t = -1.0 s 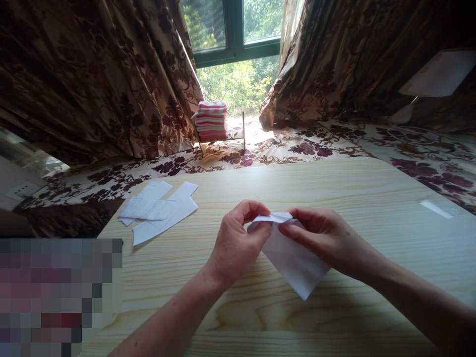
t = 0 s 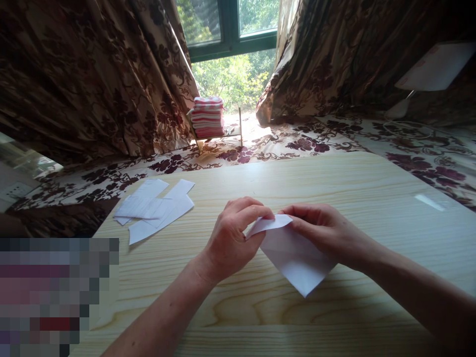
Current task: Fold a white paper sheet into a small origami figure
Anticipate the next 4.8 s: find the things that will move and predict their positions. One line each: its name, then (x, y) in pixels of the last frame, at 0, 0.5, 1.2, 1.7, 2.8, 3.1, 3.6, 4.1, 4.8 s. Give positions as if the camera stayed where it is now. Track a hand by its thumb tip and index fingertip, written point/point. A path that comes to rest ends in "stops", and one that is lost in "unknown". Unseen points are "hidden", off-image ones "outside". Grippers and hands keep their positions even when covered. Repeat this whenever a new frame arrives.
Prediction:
white folded paper sheet: (294, 252) (293, 254) (295, 237) (296, 235) (289, 244) (284, 247) (291, 248) (288, 239) (281, 246)
left hand: (265, 223)/(276, 223) (267, 225)/(276, 220) (267, 213)/(263, 207) (264, 214)/(266, 206) (267, 205)/(277, 224) (273, 215)/(274, 225) (272, 218)/(276, 225) (276, 224)/(283, 215) (272, 223)/(281, 219)
right hand: (280, 219)/(276, 231) (279, 218)/(277, 230) (281, 209)/(284, 222) (282, 209)/(284, 219) (277, 215)/(279, 224) (276, 217)/(278, 226) (278, 212)/(279, 225) (280, 208)/(273, 211) (289, 217)/(279, 210)

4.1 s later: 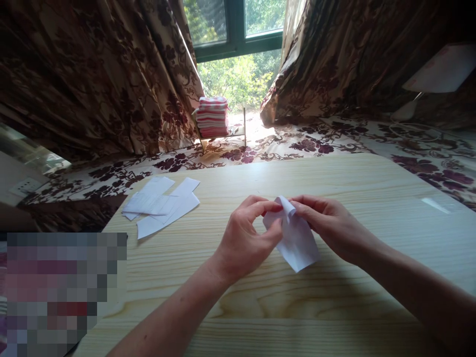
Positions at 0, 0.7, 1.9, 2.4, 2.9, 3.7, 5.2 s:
white folded paper sheet: (293, 235) (287, 242) (280, 235) (275, 233) (269, 232) (275, 236) (277, 240)
left hand: (281, 221)/(289, 212) (278, 220)/(286, 216) (281, 235)/(296, 214) (272, 214)/(284, 209) (269, 208)/(271, 211) (276, 209)/(276, 214) (278, 213)/(284, 205)
right hand: (286, 205)/(279, 209) (294, 214)/(285, 207) (290, 214)/(285, 215) (286, 218)/(282, 197) (279, 223)/(283, 212) (287, 216)/(286, 213) (289, 220)/(283, 221)

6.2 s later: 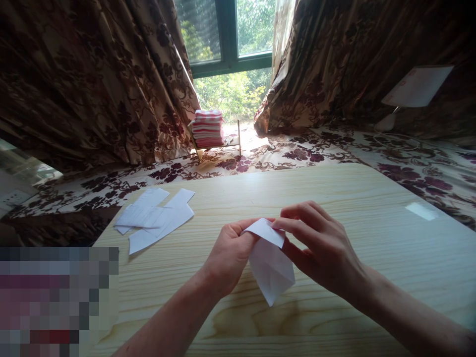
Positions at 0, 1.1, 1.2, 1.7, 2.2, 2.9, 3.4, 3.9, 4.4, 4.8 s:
white folded paper sheet: (269, 260) (267, 258) (268, 258) (264, 252) (266, 253) (279, 251) (272, 252) (278, 254) (276, 242) (270, 246)
left hand: (271, 225)/(282, 222) (272, 222)/(277, 235) (271, 223)/(278, 234) (274, 225)/(278, 226) (275, 225)/(277, 220) (268, 229)/(276, 227) (267, 221)/(275, 226) (270, 225)/(273, 235) (266, 234)/(268, 226) (259, 223)/(261, 229)
right hand: (281, 233)/(271, 229) (279, 235)/(273, 236) (280, 235)/(273, 237) (280, 233)/(276, 230) (280, 233)/(276, 238) (281, 222)/(295, 242) (275, 223)/(281, 242) (271, 225)/(279, 242) (274, 217)/(273, 232) (273, 222)/(274, 236)

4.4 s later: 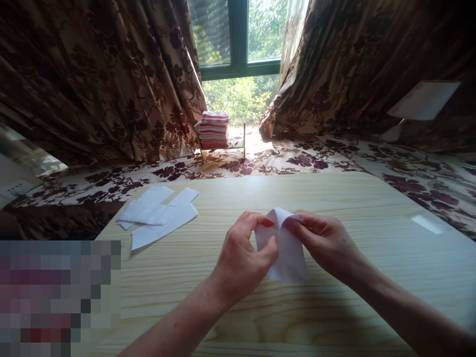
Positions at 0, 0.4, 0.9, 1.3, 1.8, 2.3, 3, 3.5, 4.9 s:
white folded paper sheet: (283, 246) (277, 249) (282, 249) (281, 248) (283, 242) (291, 242) (289, 238) (291, 241) (287, 225)
left hand: (274, 237)/(276, 229) (267, 225)/(268, 231) (272, 224)/(274, 225) (270, 224)/(273, 226) (274, 230)/(279, 227) (278, 236)/(287, 231) (269, 230)/(278, 221) (267, 224)/(273, 225) (269, 227)/(278, 222)
right hand: (282, 221)/(280, 236) (281, 225)/(281, 240) (281, 224)/(285, 237) (282, 225)/(285, 238) (288, 224)/(281, 226) (301, 227)/(296, 223) (296, 233)/(289, 231) (292, 227)/(287, 237) (292, 232)/(280, 222)

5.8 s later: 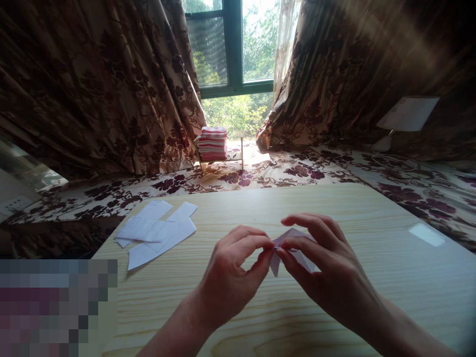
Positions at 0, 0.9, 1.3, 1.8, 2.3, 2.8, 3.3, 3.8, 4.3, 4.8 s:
white folded paper sheet: (289, 249) (283, 254) (287, 261) (290, 271) (285, 276) (284, 286) (289, 294) (288, 288) (282, 284) (296, 284)
left hand: (270, 250)/(280, 249) (271, 252)/(276, 249) (270, 251)/(275, 242) (267, 244)/(275, 240) (275, 252)/(282, 253) (273, 251)/(284, 260) (278, 256)/(275, 276) (279, 260)/(280, 270) (272, 249)/(277, 252) (270, 246)/(270, 258)
right hand: (285, 249)/(280, 248) (282, 249)/(282, 252) (285, 248)/(282, 250) (285, 243)/(280, 245) (279, 249)/(275, 249) (278, 252)/(276, 254) (283, 247)/(285, 258) (284, 243)/(286, 252) (281, 250)/(282, 261) (282, 243)/(290, 259)

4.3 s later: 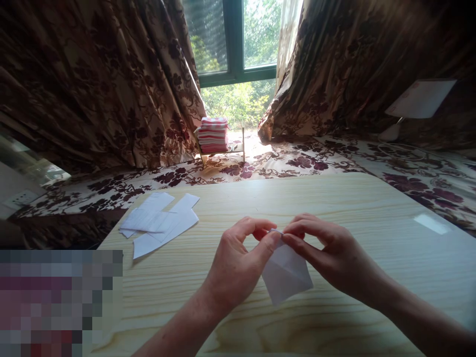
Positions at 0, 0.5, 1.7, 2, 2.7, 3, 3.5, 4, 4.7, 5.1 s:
white folded paper sheet: (286, 270) (300, 269) (285, 210) (275, 217) (281, 211) (270, 201) (258, 242) (258, 237) (258, 237) (260, 241)
left hand: (276, 236)/(281, 239) (274, 234)/(274, 245) (277, 230)/(278, 241) (261, 223)/(260, 238) (277, 232)/(275, 253) (270, 224)/(265, 245) (263, 282)/(272, 271) (262, 284)/(268, 272) (254, 278)/(263, 261) (253, 290)/(266, 270)
right hand: (285, 237)/(285, 248) (286, 231)/(294, 247) (285, 231)/(296, 252) (281, 237)/(280, 253) (286, 228)/(288, 245) (287, 221)/(284, 232) (279, 254)/(291, 267) (283, 286)/(264, 273) (289, 265)/(271, 257) (274, 229)/(281, 238)

